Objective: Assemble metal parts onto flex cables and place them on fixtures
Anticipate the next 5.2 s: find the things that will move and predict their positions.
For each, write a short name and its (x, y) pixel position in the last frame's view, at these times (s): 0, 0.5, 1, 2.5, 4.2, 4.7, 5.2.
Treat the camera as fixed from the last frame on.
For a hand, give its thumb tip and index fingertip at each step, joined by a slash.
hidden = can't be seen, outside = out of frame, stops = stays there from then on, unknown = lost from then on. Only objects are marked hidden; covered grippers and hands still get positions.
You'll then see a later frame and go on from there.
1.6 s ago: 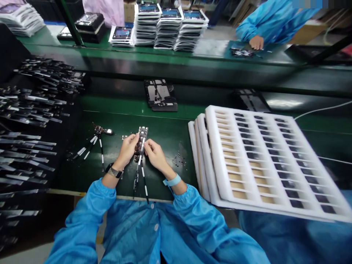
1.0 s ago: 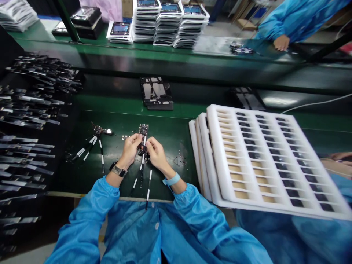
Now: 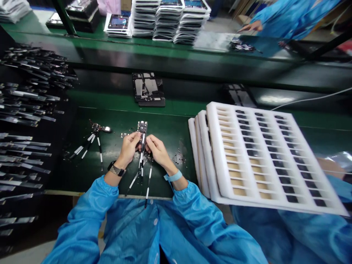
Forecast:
bunch of flex cables with small circuit boards: (142, 146) (144, 147) (144, 147) (142, 151) (142, 167) stops
left hand: (143, 133)/(141, 143) (145, 133)/(142, 143) (145, 133)/(142, 143) (145, 131)/(143, 141) (138, 134)/(143, 136) (128, 140)/(137, 141) (133, 134)/(135, 138)
right hand: (146, 138)/(146, 147) (148, 138)/(148, 147) (149, 136)/(150, 145) (148, 136)/(149, 145) (162, 212)/(151, 206) outside (153, 189)/(149, 189)

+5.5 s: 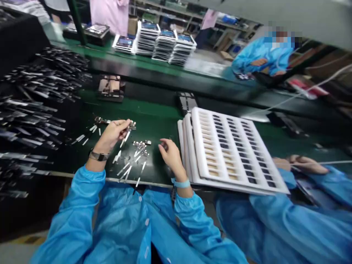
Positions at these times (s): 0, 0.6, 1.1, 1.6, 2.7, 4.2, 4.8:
black and white flex cable: (127, 136) (131, 145) (144, 131) (138, 117) (150, 118) (145, 134) (146, 134)
small silver and black metal part: (148, 142) (149, 141) (152, 135) (157, 129) (159, 127) (149, 135) (149, 135)
left hand: (132, 122)/(127, 130) (133, 140)/(133, 132) (131, 127)/(131, 124) (131, 110)/(127, 108) (142, 123)/(139, 116) (150, 135)/(147, 134) (151, 136)/(147, 134)
right hand: (160, 145)/(159, 141) (153, 142)/(151, 139) (155, 138)/(151, 135) (153, 128)/(152, 129) (156, 129)/(156, 132) (149, 136)/(151, 139) (148, 136)/(150, 139)

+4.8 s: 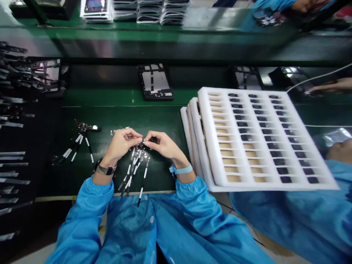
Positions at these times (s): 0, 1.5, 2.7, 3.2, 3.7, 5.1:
black and white flex cable: (137, 144) (143, 73) (102, 80) stops
left hand: (146, 142)/(142, 138) (131, 61)/(130, 53) (131, 145)/(132, 142) (131, 141)/(132, 140) (131, 139)/(129, 135) (137, 141)/(139, 141)
right hand: (143, 143)/(146, 144) (154, 126)/(152, 126) (153, 128)/(150, 126) (147, 131)/(148, 132) (142, 139)/(143, 140) (141, 144)/(141, 145)

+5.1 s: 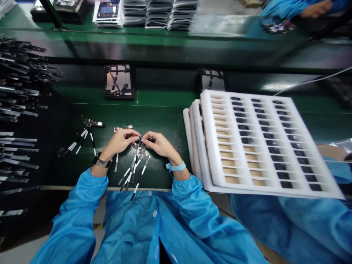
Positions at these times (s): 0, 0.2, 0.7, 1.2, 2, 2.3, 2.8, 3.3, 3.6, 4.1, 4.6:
black and white flex cable: (137, 149) (138, 149) (139, 149) (139, 149) (145, 148) (154, 140) (180, 89) (199, 83) (194, 88) (152, 86) (152, 86)
left hand: (139, 138)/(141, 138) (139, 139)/(141, 139) (139, 140)/(142, 140) (141, 140)/(142, 140) (139, 134)/(138, 134) (143, 127)/(140, 128) (159, 73)/(156, 73) (189, 83)/(191, 86) (178, 89)/(180, 91) (137, 142)/(139, 137) (130, 145)/(130, 145)
right hand: (142, 140)/(143, 142) (142, 142)/(143, 143) (143, 142)/(144, 144) (142, 143)/(144, 145) (143, 137)/(142, 137) (150, 127)/(147, 129) (157, 122)/(155, 124) (165, 120)/(165, 120) (161, 118)/(161, 122) (154, 124)/(155, 127) (145, 134)/(146, 136)

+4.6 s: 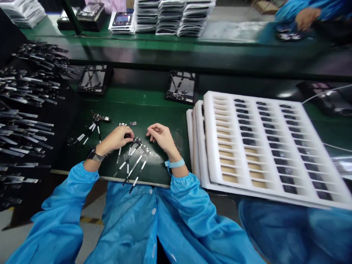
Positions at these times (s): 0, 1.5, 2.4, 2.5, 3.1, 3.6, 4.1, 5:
black and white flex cable: (131, 148) (138, 143) (139, 144) (139, 144) (139, 144) (139, 145) (138, 145) (193, 52)
left hand: (133, 139)/(133, 140) (141, 132)/(140, 131) (143, 130)/(140, 129) (143, 130)/(141, 128) (144, 132)/(142, 131) (145, 134)/(142, 134) (145, 134)/(142, 133) (196, 50)/(193, 49)
right hand: (147, 129)/(148, 131) (143, 134)/(143, 136) (143, 133)/(143, 135) (143, 133)/(144, 135) (142, 134)/(143, 137) (142, 137)/(144, 138) (142, 137)/(143, 139) (145, 126)/(143, 127)

